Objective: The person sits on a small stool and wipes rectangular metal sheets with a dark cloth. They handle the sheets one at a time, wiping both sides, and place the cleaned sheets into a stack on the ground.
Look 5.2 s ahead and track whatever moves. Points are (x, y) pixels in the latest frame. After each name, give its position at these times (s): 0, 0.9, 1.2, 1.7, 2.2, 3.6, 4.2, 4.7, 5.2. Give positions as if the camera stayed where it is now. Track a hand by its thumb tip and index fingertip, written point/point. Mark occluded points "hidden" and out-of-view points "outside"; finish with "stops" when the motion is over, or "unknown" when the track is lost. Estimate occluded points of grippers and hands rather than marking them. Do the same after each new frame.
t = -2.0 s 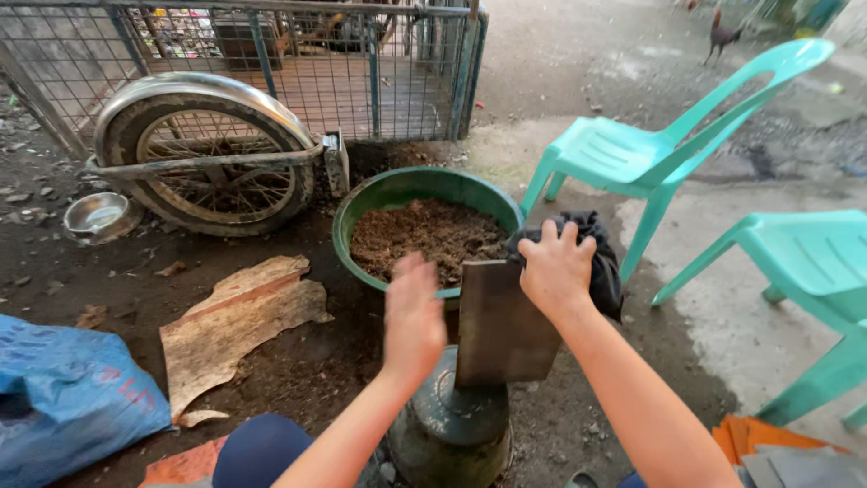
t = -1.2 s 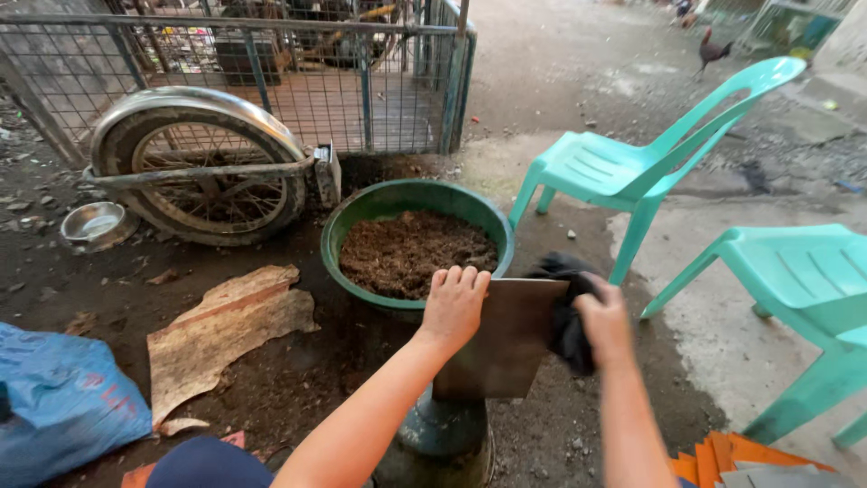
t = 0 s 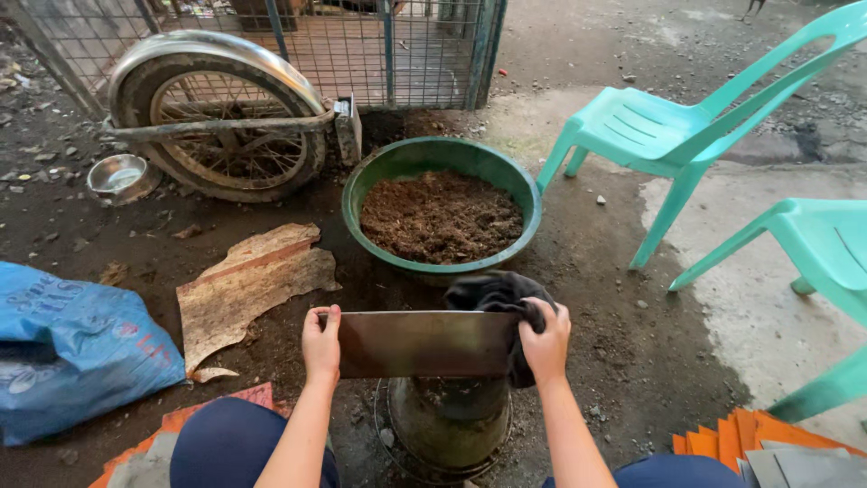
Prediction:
dark cloth: (512, 309) (524, 367) (542, 355) (600, 343) (391, 371) (524, 348) (462, 320) (431, 355) (384, 330)
rectangular metal sheet: (427, 344) (421, 338) (453, 369) (439, 364) (465, 360) (516, 372) (434, 385) (438, 383) (439, 376)
left hand: (335, 280)/(336, 289) (325, 296)/(325, 305) (348, 323)/(324, 298) (387, 390)/(383, 369) (393, 376)/(389, 370) (510, 312)/(503, 311) (365, 374)/(362, 385) (359, 366)/(357, 385) (354, 363)/(352, 383)
right hand: (521, 315)/(526, 291) (529, 343)/(532, 322) (554, 343)/(559, 322) (616, 334)/(634, 308) (404, 404)/(388, 377) (536, 353)/(533, 325) (476, 344)/(462, 320) (433, 382)/(421, 359) (389, 335)/(377, 318)

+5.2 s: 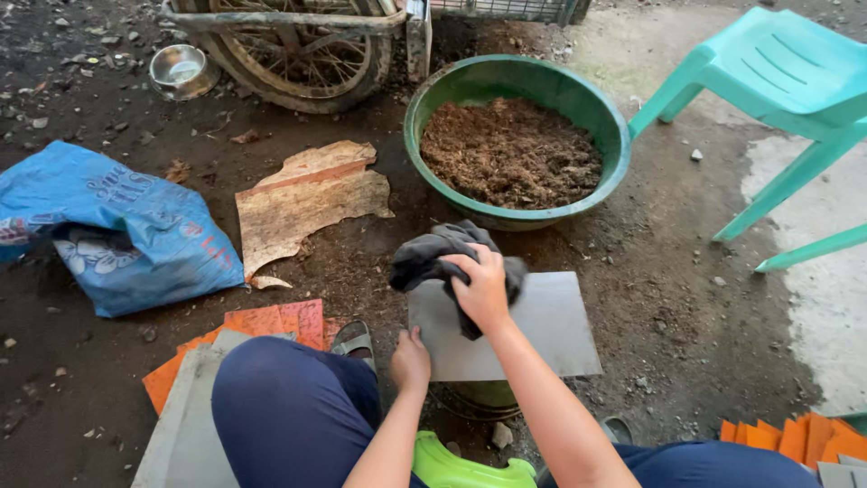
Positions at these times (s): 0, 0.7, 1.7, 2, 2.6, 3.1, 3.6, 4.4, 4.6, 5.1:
dark cloth: (450, 268) (533, 311) (541, 309) (500, 318) (512, 265) (592, 279) (515, 324) (533, 303) (540, 321) (506, 306)
rectangular metal sheet: (504, 327) (499, 327) (498, 325) (504, 325) (503, 330) (499, 327) (502, 322) (488, 326) (493, 323) (491, 314)
left hand: (417, 299)/(411, 317) (415, 298)/(412, 318) (416, 296)/(414, 316) (421, 298)/(416, 317) (421, 300)/(417, 319) (419, 296)/(414, 316) (419, 294)/(413, 309) (405, 298)/(407, 315) (411, 293)/(406, 300) (429, 330)/(418, 320)
right hand: (453, 274)/(444, 255) (562, 290)/(543, 270) (472, 317)/(497, 281) (453, 338)/(455, 307) (489, 288)/(484, 267) (585, 280)/(590, 248) (470, 355)/(471, 325) (516, 320)/(516, 285) (491, 343)/(489, 313) (490, 335)/(473, 308)

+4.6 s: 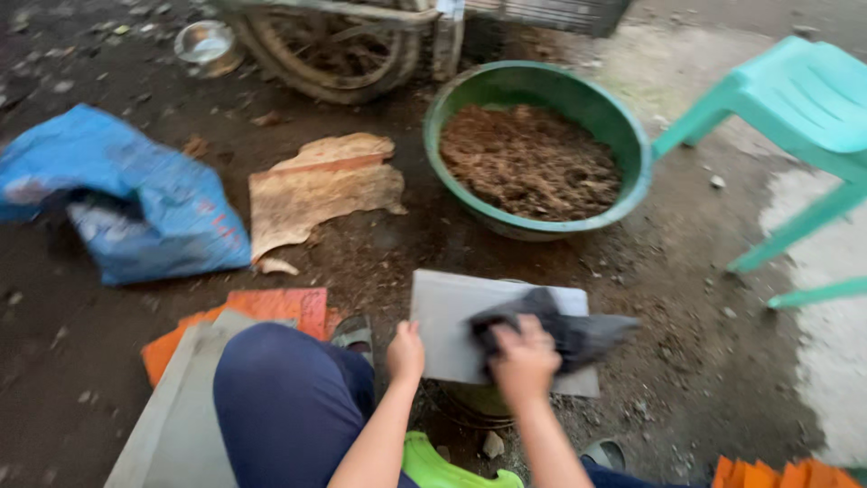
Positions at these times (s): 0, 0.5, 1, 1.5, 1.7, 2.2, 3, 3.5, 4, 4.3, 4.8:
dark cloth: (549, 336) (515, 317) (485, 263) (520, 313) (596, 323) (624, 352) (629, 368) (658, 360) (520, 341) (619, 333) (563, 331)
rectangular metal sheet: (501, 333) (500, 324) (505, 328) (498, 322) (496, 316) (505, 332) (498, 331) (495, 353) (506, 355) (505, 354) (498, 337)
left hand: (420, 295)/(414, 301) (435, 333)/(424, 322) (433, 324)/(421, 312) (432, 326)/(417, 311) (437, 325)/(422, 312) (474, 386)/(469, 402) (475, 340)/(447, 340) (435, 267)/(406, 260) (432, 301)/(424, 320) stops
right hand: (496, 353)/(498, 322) (496, 345)/(481, 316) (447, 267)/(432, 252) (500, 347)/(475, 332) (569, 326)/(556, 305) (617, 348)/(628, 321) (644, 342)/(673, 326) (663, 342)/(699, 322) (464, 333)/(454, 315) (596, 325)/(589, 310) (550, 326)/(534, 307)

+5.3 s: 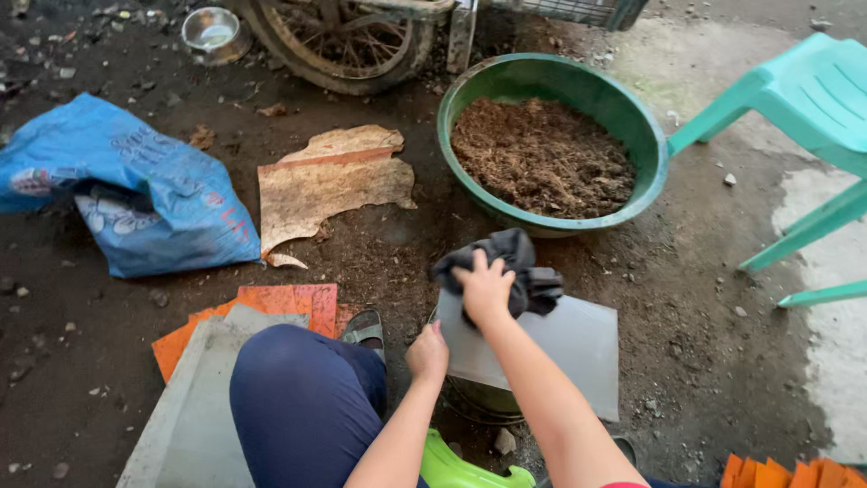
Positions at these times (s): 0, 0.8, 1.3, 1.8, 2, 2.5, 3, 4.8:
dark cloth: (499, 275) (606, 348) (624, 395) (600, 404) (653, 369) (561, 293) (698, 343) (528, 320)
rectangular metal sheet: (531, 347) (527, 342) (536, 345) (546, 333) (566, 323) (568, 323) (499, 285) outside
left hand: (442, 290)/(436, 314) (442, 294)/(440, 315) (450, 297)/(444, 312) (470, 283)/(475, 272) (481, 282)/(480, 258) (486, 279)/(487, 262) (402, 265)/(407, 259) (183, 281)/(176, 263)
right hand: (464, 279)/(448, 266) (574, 351)/(565, 328) (590, 394)/(603, 363) (627, 376)/(642, 346) (667, 356)/(689, 325) (535, 322)/(520, 294) (732, 334)/(763, 311) outside

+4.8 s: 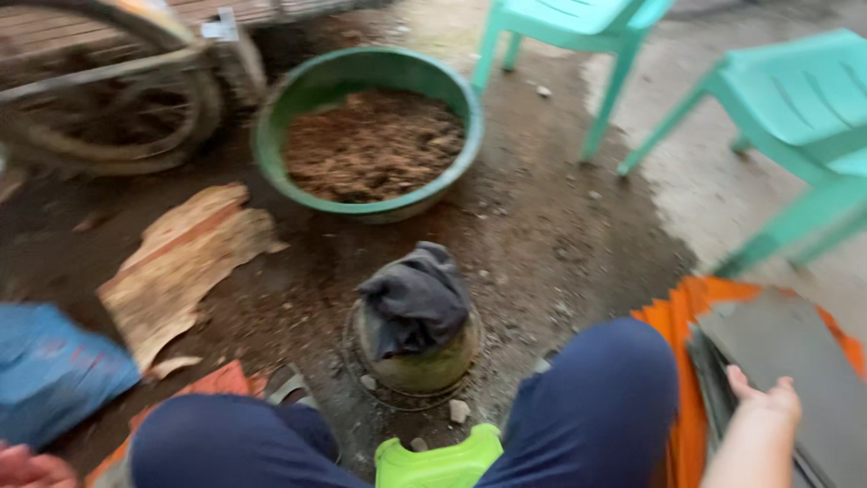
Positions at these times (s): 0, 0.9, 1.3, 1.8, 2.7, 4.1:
dark cloth: (413, 298) (419, 291) (412, 293) (528, 247) (372, 318) (446, 245)
rectangular metal sheet: (788, 377) hidden hidden hidden (731, 331) (731, 331)
rectangular metal sheet: hidden outside outside (207, 287) (394, 298) (404, 314)
left hand: outside outside outside (153, 394)/(151, 395) (318, 326)/(313, 326) (322, 318)/(320, 324)
right hand: (808, 354)/(786, 350) (392, 327)/(389, 273) (418, 299)/(399, 251) (532, 236)/(572, 197) (357, 357)/(338, 316) (436, 257)/(418, 229)

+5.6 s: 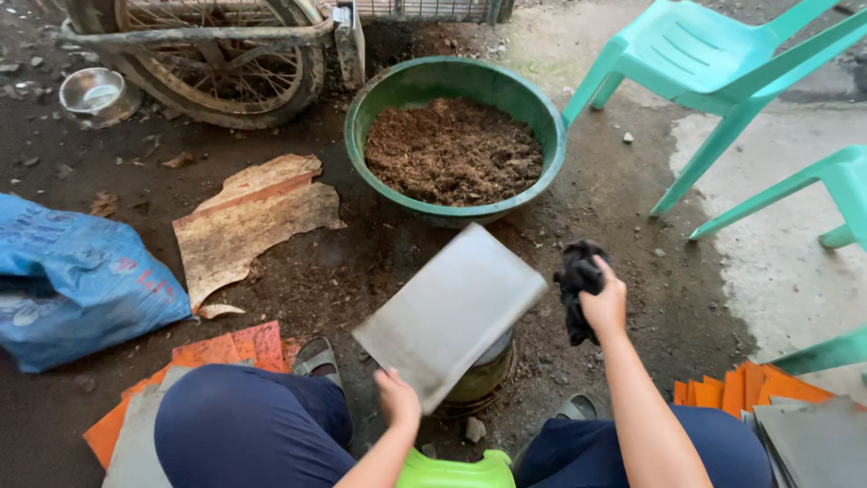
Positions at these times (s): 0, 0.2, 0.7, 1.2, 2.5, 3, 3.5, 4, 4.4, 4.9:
dark cloth: (581, 287) (583, 290) (592, 290) (575, 286) (459, 287) (441, 294) (588, 313) (534, 301) (580, 224) (588, 272)
rectangular metal sheet: (451, 317) (449, 306) (457, 304) (465, 327) (464, 331) (460, 323) (457, 321) (449, 319) (470, 262) (458, 269)
left hand: (388, 337)/(388, 345) (499, 399)/(506, 415) (430, 306)/(401, 306) (451, 311)/(431, 296) (393, 293)/(384, 304) (376, 285)/(386, 301) (378, 289)/(386, 300) (377, 280)/(384, 293) (396, 230)/(397, 223) (372, 236)/(377, 232)
right hand: (579, 284)/(592, 239) (586, 286)/(609, 243) (600, 275)/(623, 246) (581, 277)/(601, 245) (448, 299)/(427, 284) (441, 309)/(425, 293) (590, 311)/(595, 277) (526, 312)/(511, 283) (575, 246)/(588, 204) (586, 267)/(592, 231)

